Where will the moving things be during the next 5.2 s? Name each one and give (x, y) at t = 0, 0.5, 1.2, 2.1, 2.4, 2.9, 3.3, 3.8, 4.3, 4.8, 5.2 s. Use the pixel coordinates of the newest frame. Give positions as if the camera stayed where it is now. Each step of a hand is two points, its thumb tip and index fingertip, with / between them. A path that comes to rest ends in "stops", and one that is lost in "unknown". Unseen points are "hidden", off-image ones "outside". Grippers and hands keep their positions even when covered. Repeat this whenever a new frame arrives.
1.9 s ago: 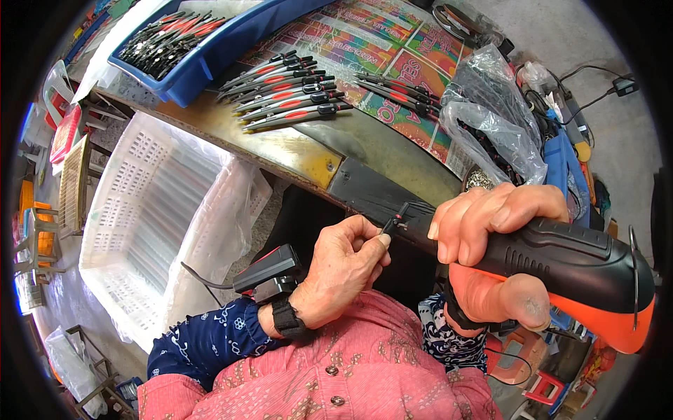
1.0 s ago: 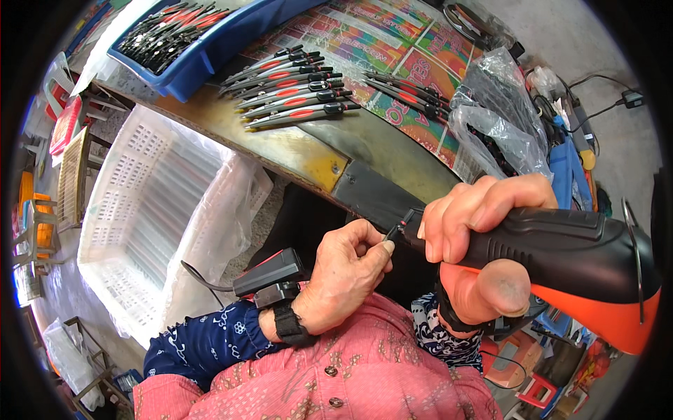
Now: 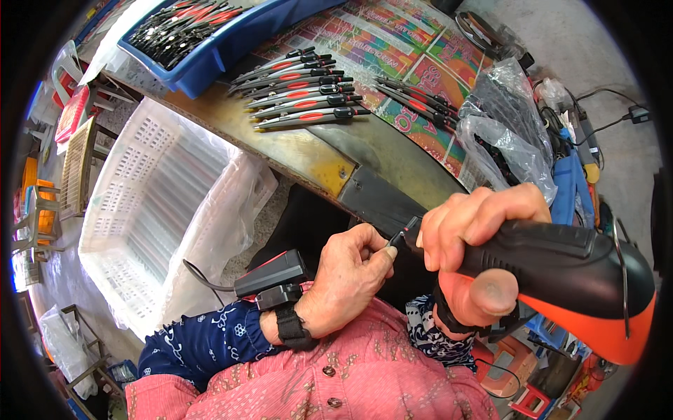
black and orange electric screwdriver: (549, 273) (564, 319) (566, 313) (564, 297) (563, 304) (572, 324) (560, 330) (555, 312) (550, 307) (552, 292) (551, 298)
grey, black and red drawing compass: (392, 241) (370, 235) (298, 85) hidden hidden hidden hidden hidden hidden hidden hidden
grey, black and red drawing compass: (415, 106) (415, 106) (415, 106) (422, 122) (431, 116) (394, 232) (389, 243) stops
left hand: (393, 246)/(386, 259) (375, 243)/(372, 224) (308, 93)/(319, 76) (411, 124)/(421, 114) (421, 123)/(430, 113) (396, 245)/(395, 230) (388, 248)/(388, 248) (392, 247)/(391, 251) stops
right hand: (491, 309)/(483, 215) (516, 347)/(546, 253) (503, 327)/(528, 269) (530, 310)/(527, 258) (513, 316)/(533, 266) (544, 355)/(545, 266) (524, 376)/(528, 263) (519, 372)/(519, 254) (498, 372)/(499, 253) (521, 351)/(502, 232) (522, 372)/(509, 234)

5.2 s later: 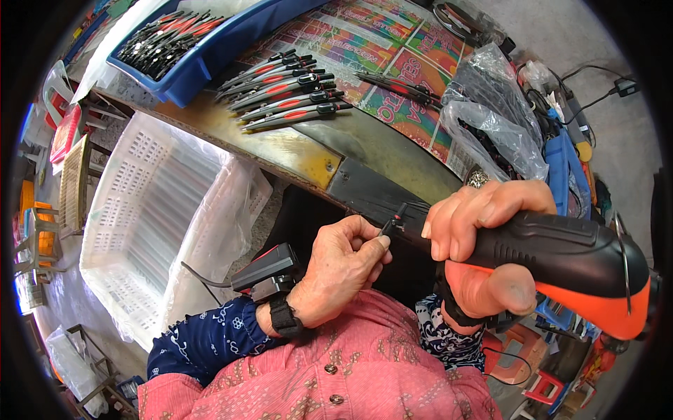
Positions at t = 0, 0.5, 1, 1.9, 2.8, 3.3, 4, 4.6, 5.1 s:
black and orange electric screwdriver: (547, 260) (547, 263) (542, 250) (536, 209) (527, 216) (531, 201) (524, 202) (538, 219) (533, 213)
right hand: (527, 343)/(495, 202) (522, 354)/(495, 211) (511, 353)/(485, 206) (461, 267)/(461, 168) (422, 262)/(449, 185) (428, 256)/(452, 162) (442, 222)/(459, 172) (410, 276)/(449, 177) (430, 242)/(452, 165)

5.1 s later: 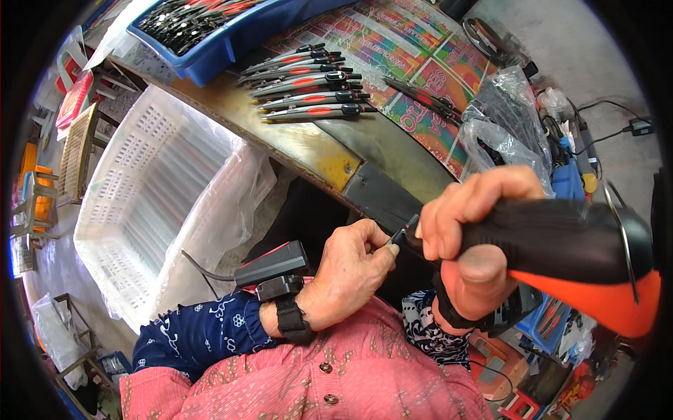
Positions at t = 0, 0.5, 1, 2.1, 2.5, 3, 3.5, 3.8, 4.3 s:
black and orange electric screwdriver: (547, 249) (560, 291) (543, 300) (553, 292) (551, 283) (557, 310) (565, 322) (558, 323) (554, 303)
grey, black and red drawing compass: (393, 239) (393, 236) (379, 225) hidden hidden hidden hidden hidden hidden
grey, black and red drawing compass: hidden (425, 101) (425, 101) (425, 101) (426, 112) (437, 122) (389, 242) (386, 233) (389, 234)
left hand: (393, 246)/(385, 252) (394, 244)/(391, 249) (379, 230)/(378, 227) (413, 101)/(428, 94) (416, 113)/(422, 104) (436, 125)/(434, 115) (391, 250)/(393, 244) (385, 240)/(384, 242) (391, 240)/(388, 246)
right hand: (455, 265)/(476, 190) (542, 337)/(533, 210) (499, 313)/(515, 248) (506, 307)/(516, 247) (515, 298)/(514, 245) (507, 326)/(527, 268) (547, 342)/(549, 263) (536, 350)/(537, 253) (537, 347)/(527, 238)

